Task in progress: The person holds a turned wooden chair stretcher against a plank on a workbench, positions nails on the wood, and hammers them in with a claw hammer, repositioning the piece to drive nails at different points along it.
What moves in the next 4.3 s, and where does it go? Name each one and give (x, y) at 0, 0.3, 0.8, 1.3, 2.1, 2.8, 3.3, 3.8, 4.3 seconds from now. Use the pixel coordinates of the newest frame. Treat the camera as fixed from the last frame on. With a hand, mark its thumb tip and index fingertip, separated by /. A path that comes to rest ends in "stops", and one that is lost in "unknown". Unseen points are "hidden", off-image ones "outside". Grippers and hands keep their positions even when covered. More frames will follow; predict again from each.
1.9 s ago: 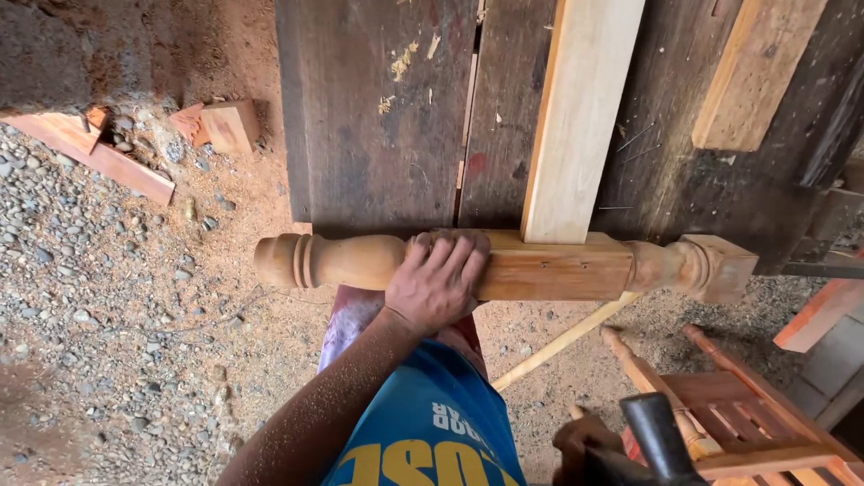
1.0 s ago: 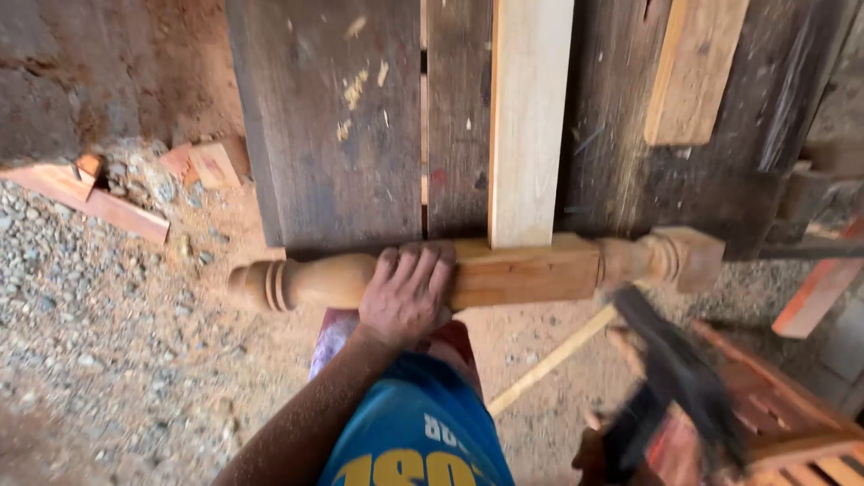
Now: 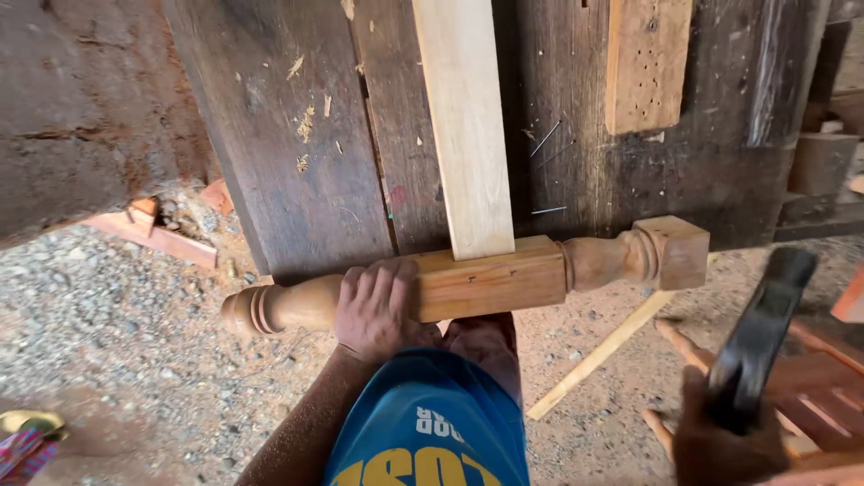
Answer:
black claw hammer: (749, 351) (766, 290) (741, 257) (681, 326) (577, 321) (693, 405) (682, 423) (668, 408) (549, 328)
turned wooden leg: (466, 283) (471, 292) (458, 306) (461, 304) (423, 301) (421, 302) (420, 304) (410, 307) (411, 306)
left hand: (425, 316)/(410, 259) (413, 299)/(405, 266) (417, 304)/(409, 272) (406, 311)/(399, 285) (404, 308)/(396, 276) (405, 304)/(396, 274) (405, 304)/(397, 270) stops
right hand: (705, 405)/(720, 423) (717, 315)/(719, 330) (708, 297)/(701, 314) (664, 369)/(665, 356) (572, 386)/(584, 382) (601, 404)/(606, 421) (586, 423)/(587, 426) (592, 378)/(600, 379) (549, 371)/(564, 363)

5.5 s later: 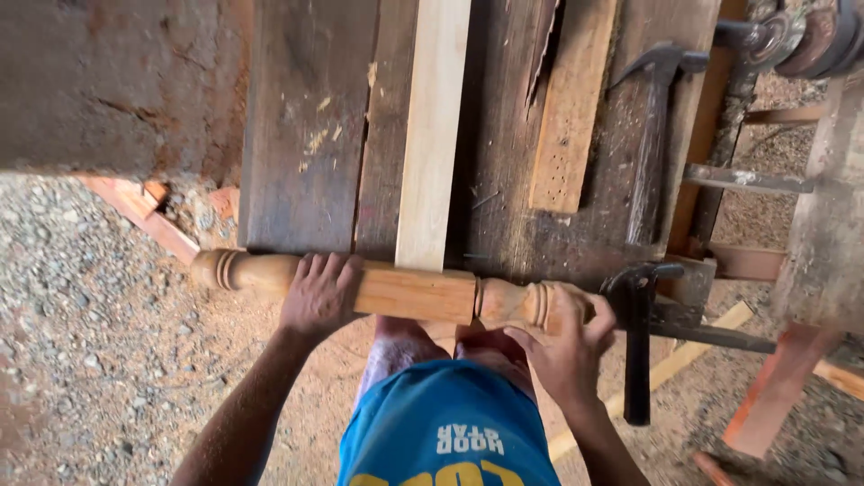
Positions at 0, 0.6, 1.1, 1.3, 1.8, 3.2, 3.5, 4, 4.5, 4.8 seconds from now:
black claw hammer: (637, 331) (637, 331) (637, 331) (637, 331) (637, 331) (446, 369) (436, 362) (428, 361) (422, 358) (471, 372)
turned wooden leg: (398, 290) (402, 286) (404, 295) (403, 322) (399, 337) (364, 306) (357, 307) stops
long pale wooden plank: (433, 132) (434, 135) (434, 144) (438, 146) (377, 246) stops
left hand: (371, 306)/(357, 258) (405, 268)/(383, 260) (400, 293)/(381, 286) (394, 307)/(384, 300) (478, 197)/(481, 190) (337, 315)/(343, 291) stops
right hand: (521, 328)/(569, 291) (504, 316)/(546, 284) (502, 341)/(545, 311) (497, 362)/(542, 332) (585, 368)/(622, 361) (419, 435)/(427, 438) (410, 421)/(419, 425) (412, 415)/(424, 423) (412, 414)/(424, 421) (429, 431)/(433, 442)

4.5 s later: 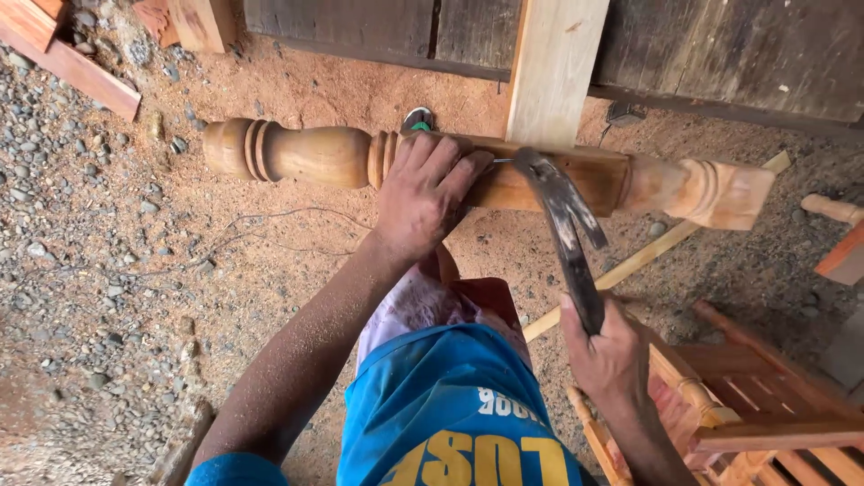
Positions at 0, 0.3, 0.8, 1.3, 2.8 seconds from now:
black claw hammer: (567, 236) (663, 252) (652, 258) (635, 250) (825, 278)
steel nail: (501, 159) (506, 160) (529, 163) (546, 164) (543, 144)
left hand: (471, 183)/(484, 150) (473, 184)/(486, 150) (488, 183)/(507, 151) (505, 185)/(526, 152) (513, 163)/(522, 141)
right hand: (566, 303)/(579, 309) (607, 324)/(604, 333) (602, 328)/(601, 336) (595, 318)/(595, 327) (739, 335)/(733, 347)

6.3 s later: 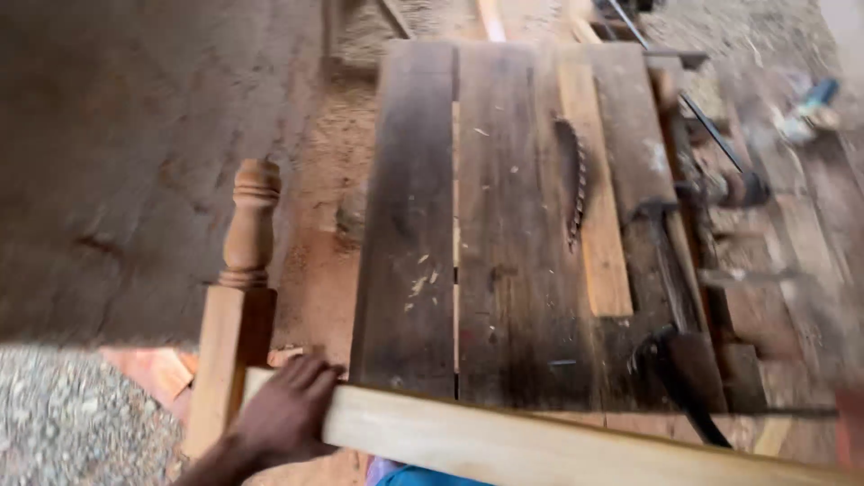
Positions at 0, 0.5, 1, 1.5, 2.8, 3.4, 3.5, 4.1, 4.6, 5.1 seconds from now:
turned wooden leg: (232, 344) (394, 102) (561, 99) (587, 92) hidden hidden hidden hidden hidden hidden
long pale wooden plank: (540, 452) (651, 373) (575, 443) (553, 402) (564, 416) (563, 350) (564, 350) (581, 377) (569, 366) (558, 364)
left hand: (349, 443)/(354, 366) (688, 477)/(708, 418) (543, 449)/(585, 422) (503, 354)/(546, 341) (506, 357)/(551, 350) outside/(587, 470) outside/(579, 485) outside outside/(562, 481) (549, 469)/(552, 424)

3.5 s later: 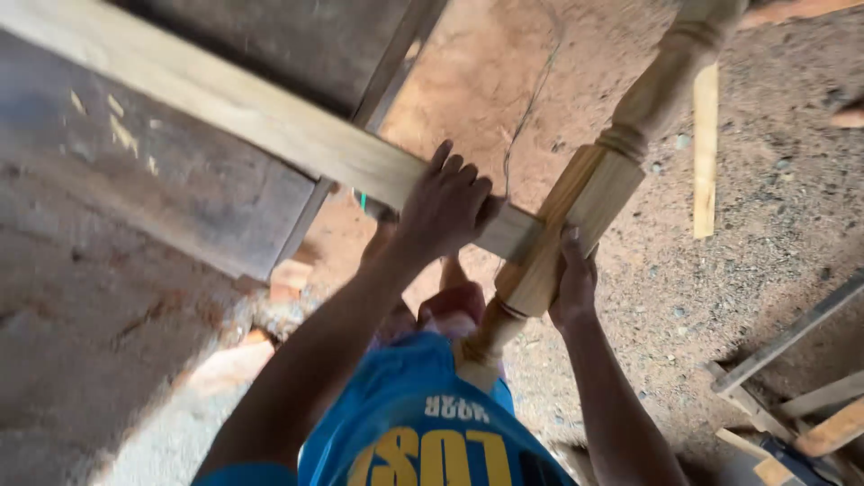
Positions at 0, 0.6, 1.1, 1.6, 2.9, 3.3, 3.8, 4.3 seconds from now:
long pale wooden plank: (263, 119) (304, 121) (283, 139) (271, 159) (240, 159) (213, 170) (224, 157) (214, 147)
turned wooden leg: (574, 227) (582, 236) (564, 230) (510, 224) (485, 199) (444, 218) (434, 201) (420, 187)
left hand: (490, 202)/(479, 182) (505, 189)/(479, 202) (485, 192)/(458, 202) (432, 214)/(389, 173) (460, 296)/(388, 234) (281, 167)/(166, 190) (230, 112)/(124, 146) (202, 97)/(101, 140)
right hand: (575, 235)/(563, 225) (659, 239)/(607, 212) (586, 212)/(581, 199) (529, 200)/(525, 184) (497, 191)/(484, 191) (494, 210)/(496, 207) (471, 184)/(472, 193) (464, 176)/(465, 184)

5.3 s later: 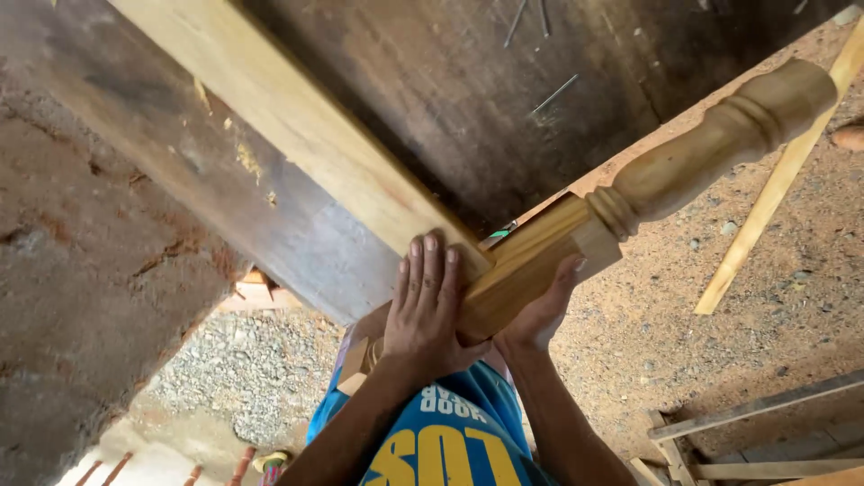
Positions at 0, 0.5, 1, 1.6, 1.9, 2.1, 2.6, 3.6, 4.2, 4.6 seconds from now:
long pale wooden plank: (304, 124) (313, 116) (339, 147) (314, 124) (288, 127) (280, 113) (267, 111) (244, 108) (339, 153) (364, 154)
turned wooden leg: (540, 263) (549, 247) (543, 257) (515, 291) (518, 277) (518, 267) (518, 266) (524, 246) (537, 254) (526, 260)
steel nail: (553, 94) (553, 94) (553, 94) (553, 94) (553, 94) (553, 94) (553, 94) (553, 94) (578, 129) hidden
left hand: (490, 333)/(448, 247) (496, 322)/(449, 240) (489, 339)/(450, 239) (429, 213)/(400, 177) (460, 198)/(402, 223) (455, 187)/(403, 219) (444, 173)/(403, 203) (475, 338)/(409, 252) (503, 344)/(423, 245) (484, 318)/(394, 274)
right hand: (586, 267)/(560, 235) (574, 269)/(555, 247) (589, 264)/(570, 231) (576, 285)/(566, 258) (581, 278)/(558, 243) (577, 270)/(557, 246) (573, 264)/(564, 237) (557, 255)/(585, 237) (605, 119)/(593, 99) (615, 112)/(612, 105)

